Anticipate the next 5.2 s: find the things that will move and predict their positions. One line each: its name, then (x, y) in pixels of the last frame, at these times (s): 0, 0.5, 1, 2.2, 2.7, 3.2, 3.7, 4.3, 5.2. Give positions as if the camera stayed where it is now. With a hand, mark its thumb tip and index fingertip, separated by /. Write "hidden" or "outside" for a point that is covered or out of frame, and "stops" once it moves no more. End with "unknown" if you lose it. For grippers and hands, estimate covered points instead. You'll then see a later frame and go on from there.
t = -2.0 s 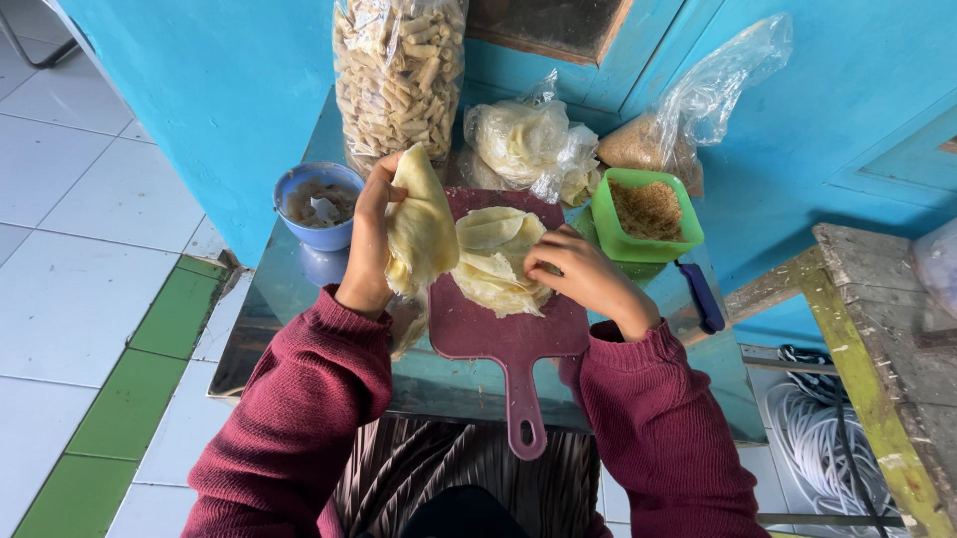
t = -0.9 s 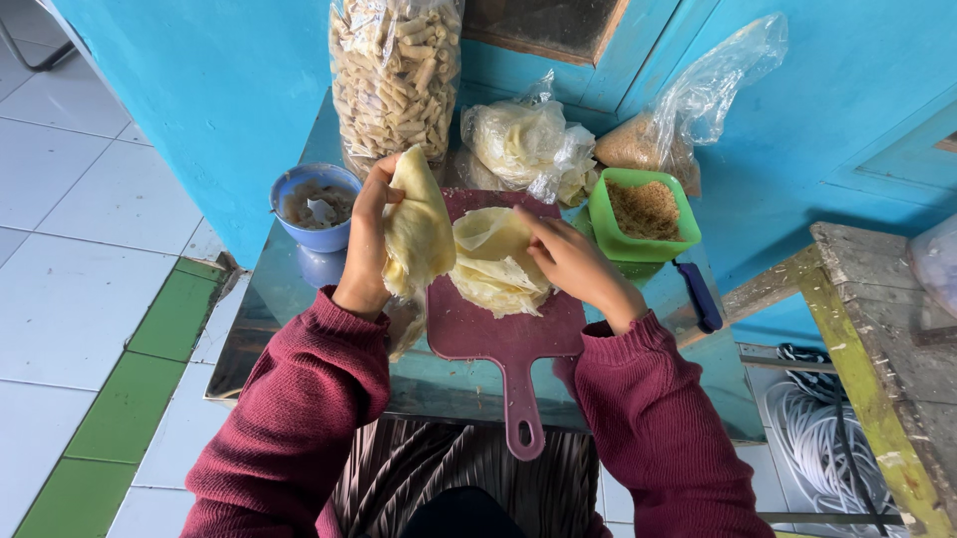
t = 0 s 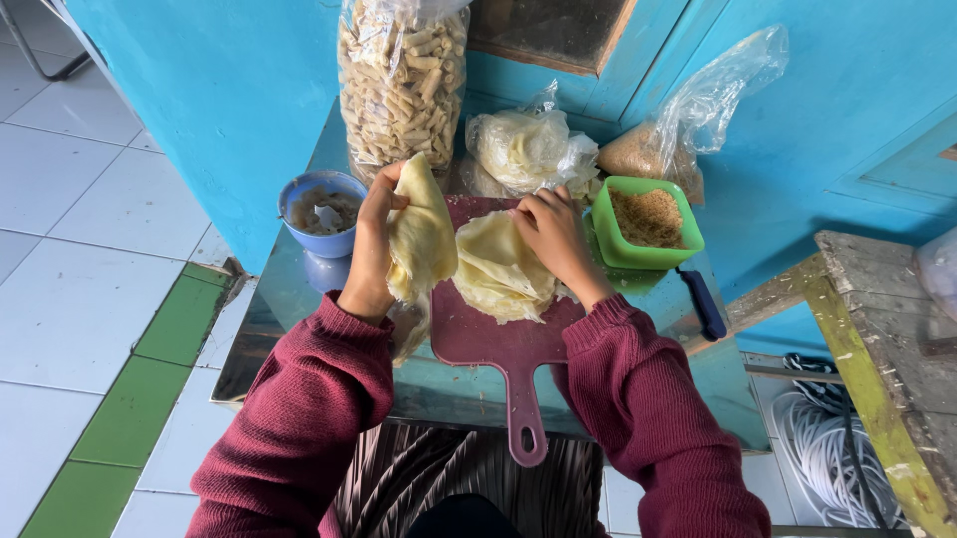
bunch of thin yellow pastry wrappers: (420, 230) (418, 231) (417, 230) (418, 230) (417, 230) (444, 223) (460, 218) (481, 236) (479, 239)
left hand: (392, 178)/(416, 169) (389, 179)/(410, 166) (387, 178)/(409, 168) (391, 178)/(412, 168) (392, 181)/(413, 169) (432, 199)/(437, 167) (453, 206)/(453, 171) (461, 246)/(468, 180) (482, 225)/(482, 200)
right hand: (506, 209)/(519, 211) (484, 267)/(496, 259) (500, 244)/(494, 241) (555, 260)/(566, 260) (493, 274)/(501, 265) (477, 298)/(463, 289) (478, 256)/(483, 245) (540, 209)/(538, 205) (489, 214)/(498, 206)

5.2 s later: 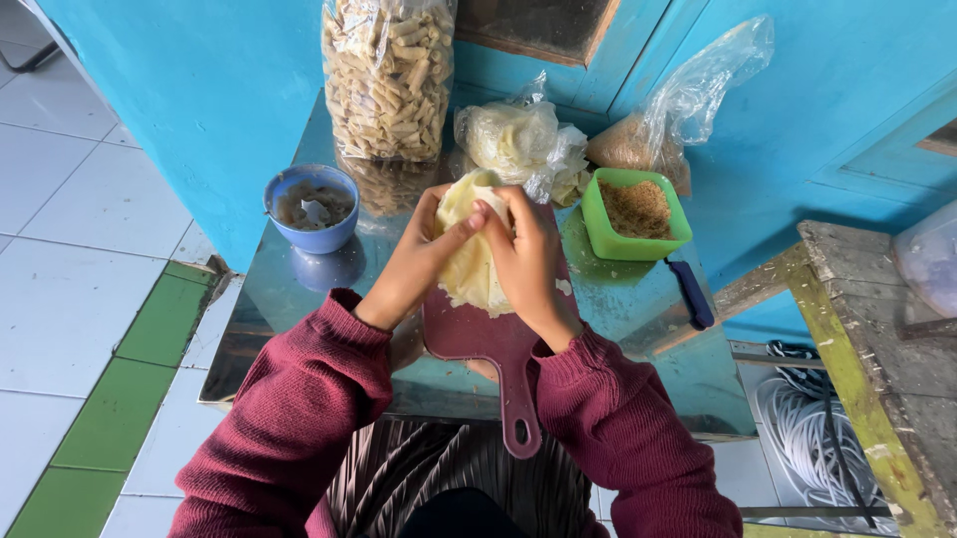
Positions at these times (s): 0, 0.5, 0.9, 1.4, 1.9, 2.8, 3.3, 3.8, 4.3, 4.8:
bunch of thin yellow pastry wrappers: (470, 232) (481, 217) (461, 210) (386, 206) (397, 211) (420, 217) (448, 196) (424, 204) stops
thin round pastry wrapper: hidden (547, 188) (553, 189) (588, 202) (498, 256) (494, 258) (494, 258) (494, 258) hidden hidden
thin round pastry wrapper: hidden hidden hidden hidden hidden hidden hidden (561, 214) (499, 248) (499, 248)
left hand: (473, 218)/(472, 193) (435, 188)/(450, 183) (408, 177)/(427, 166) (343, 157)/(364, 135) (363, 160)/(382, 142) (396, 169)/(410, 154) (430, 197)/(446, 158) (407, 192)/(427, 152) (399, 191)/(416, 152) (399, 191)/(414, 154)
right hand: (480, 206)/(489, 199) (572, 160)/(566, 164) (599, 155)/(591, 163) (613, 159)/(598, 159) (504, 201)/(502, 188) (488, 240)/(482, 241) (469, 235)/(473, 216) (582, 167)/(567, 172) (486, 272)/(485, 242) (466, 281)/(473, 274)

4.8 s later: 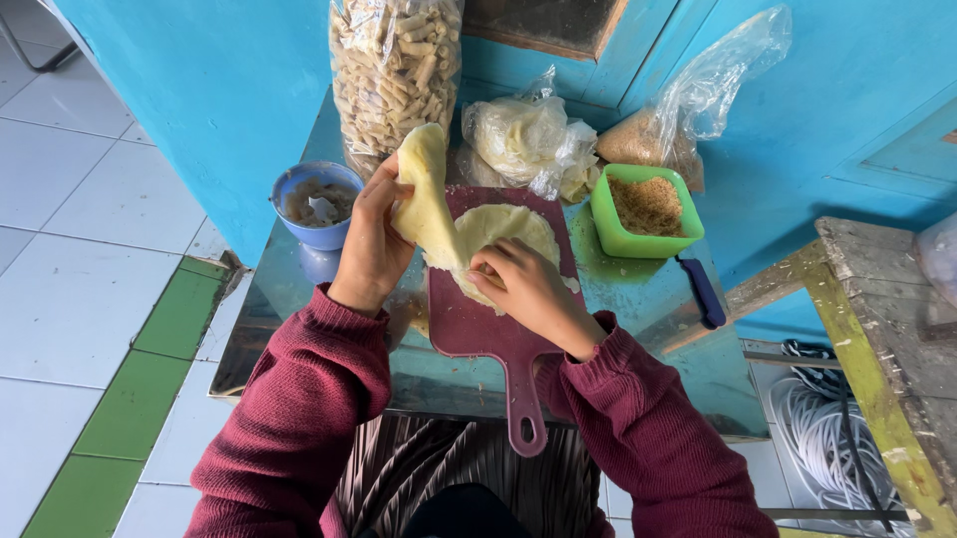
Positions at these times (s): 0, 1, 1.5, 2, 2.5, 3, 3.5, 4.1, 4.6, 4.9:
bunch of thin yellow pastry wrappers: (426, 199) (516, 226) (496, 220) (491, 231) (478, 264) (481, 251) (495, 263) (461, 218) (410, 212) (414, 211)
thin round pastry wrapper: (505, 245) (502, 267) (502, 267) (502, 267) (502, 267) (502, 267) (502, 267) (502, 267) (502, 267) hidden
thin round pastry wrapper: hidden hidden hidden hidden hidden hidden hidden (566, 203) (561, 217) (497, 242)
left hand: (406, 189)/(421, 151) (479, 229)/(487, 192) (478, 237)/(471, 172) (490, 234)/(476, 177) (465, 252)/(494, 197) (460, 244)/(487, 188) (500, 236)/(509, 228) (419, 193)/(453, 174) (392, 177)/(409, 157) (397, 176)/(413, 156)
right hand: (473, 278)/(481, 271) (548, 207)/(551, 202) (505, 247)/(512, 217) (516, 222)/(514, 228) (532, 201)/(491, 232) (513, 228)/(492, 224) (508, 225)/(511, 216) (607, 163)/(606, 181) (592, 158)/(581, 151) (466, 269)/(466, 247)

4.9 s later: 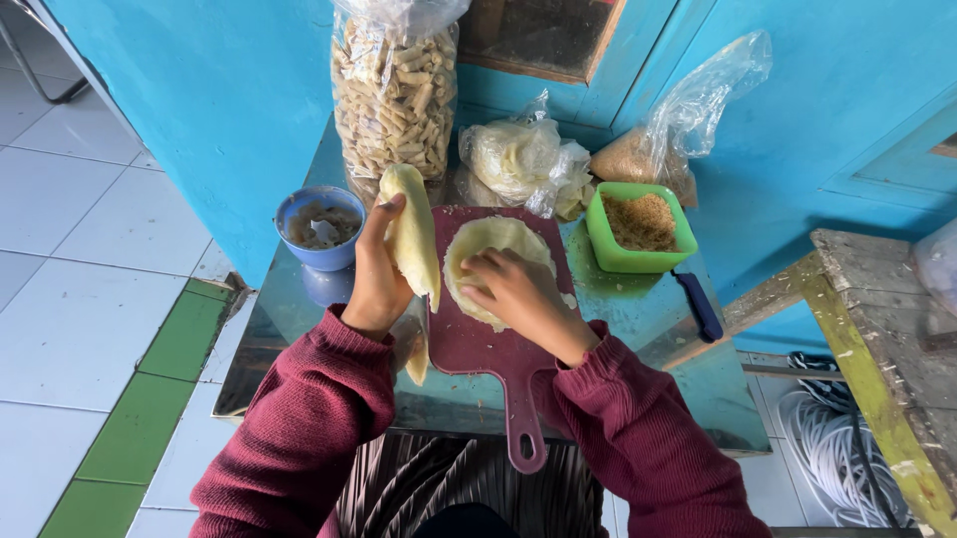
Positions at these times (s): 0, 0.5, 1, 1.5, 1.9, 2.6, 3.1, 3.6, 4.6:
bunch of thin yellow pastry wrappers: (413, 232) (425, 238) (452, 235) (464, 234) (481, 227) (487, 246) (502, 241) (487, 268) (432, 243)
thin round pastry wrapper: (495, 260) (500, 269) (501, 269) (502, 278) hidden hidden hidden hidden hidden
left hand: (396, 199)/(412, 180) (415, 206)/(429, 185) (436, 211)/(446, 196) (451, 218)/(458, 202) (481, 254)/(482, 201) (473, 245)/(485, 221) (462, 234)/(469, 208) (474, 268)/(485, 239) (381, 220)/(412, 203)
right hand: (465, 287)/(465, 266) (551, 256)/(546, 248) (534, 289)/(534, 285) (526, 254)/(519, 242) (490, 262)/(502, 240) (490, 261)/(504, 247) (554, 213)/(549, 212) (511, 228)/(493, 228) (578, 194)/(581, 180)

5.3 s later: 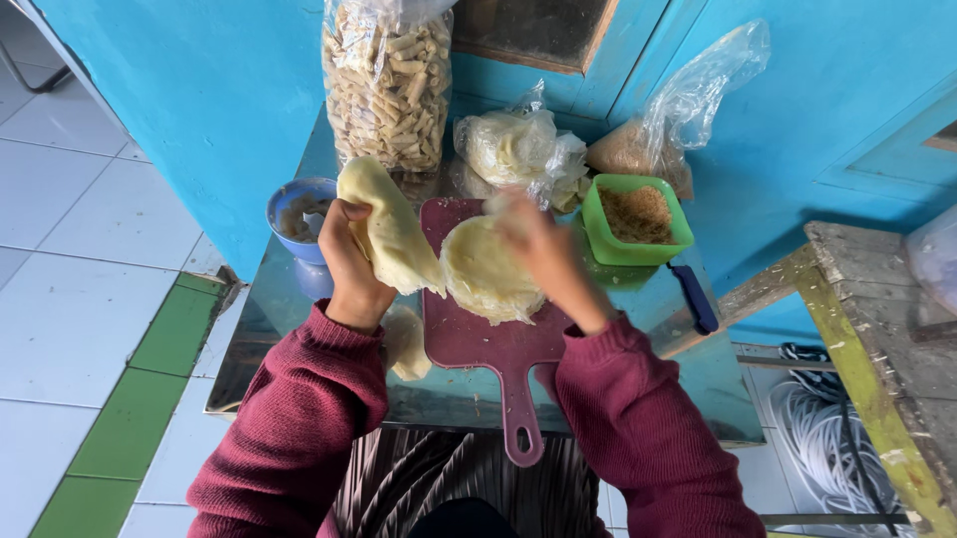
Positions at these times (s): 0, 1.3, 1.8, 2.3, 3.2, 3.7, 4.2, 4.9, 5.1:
bunch of thin yellow pastry wrappers: (390, 227) (475, 235) (478, 245) (493, 235) (424, 230) (425, 236) (380, 229) (399, 243) (406, 251)
thin round pastry wrapper: hidden hidden hidden hidden (559, 209) (586, 199) (621, 203) (488, 264) (488, 263)
left hand: (359, 206)/(384, 191) (468, 232)/(474, 205) (482, 244)/(482, 209) (431, 225)/(448, 212) (371, 217)/(391, 180) (357, 212)/(368, 211) (340, 203)/(354, 171) (369, 201)/(386, 201) (384, 197)/(400, 200)
right hand: (500, 234)/(507, 203) (495, 252)/(496, 228) (486, 259)/(494, 240) (568, 211)/(554, 203) (608, 200)/(590, 182) (640, 190)/(620, 168) (663, 180)/(635, 167) (498, 281)/(493, 248) (511, 280)/(513, 262)

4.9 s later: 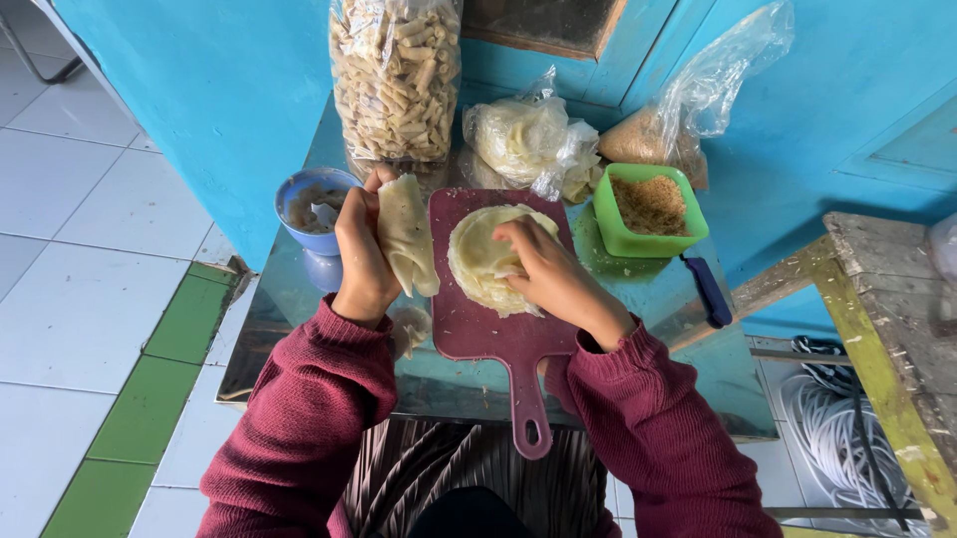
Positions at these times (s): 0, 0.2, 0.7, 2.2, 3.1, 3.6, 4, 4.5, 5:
bunch of thin yellow pastry wrappers: (407, 235) (414, 242) (434, 290) (492, 254) (506, 253) (507, 254) (502, 257) (513, 266) (513, 266)
left hand: (377, 191)/(394, 192) (392, 188)/(408, 190) (472, 243)/(460, 235) (478, 215)/(484, 231) (474, 235)/(462, 224) (477, 238)/(455, 217) (520, 276)/(510, 226) (523, 233)/(495, 230) (522, 139)/(515, 111)
right hand: (507, 273)/(502, 239) (520, 272)/(522, 254) (531, 282)/(521, 269) (519, 216)/(519, 194) (534, 224)/(537, 205) (542, 226)/(542, 205) (497, 237)/(500, 201) (584, 128)/(585, 98) (533, 152)/(534, 111)

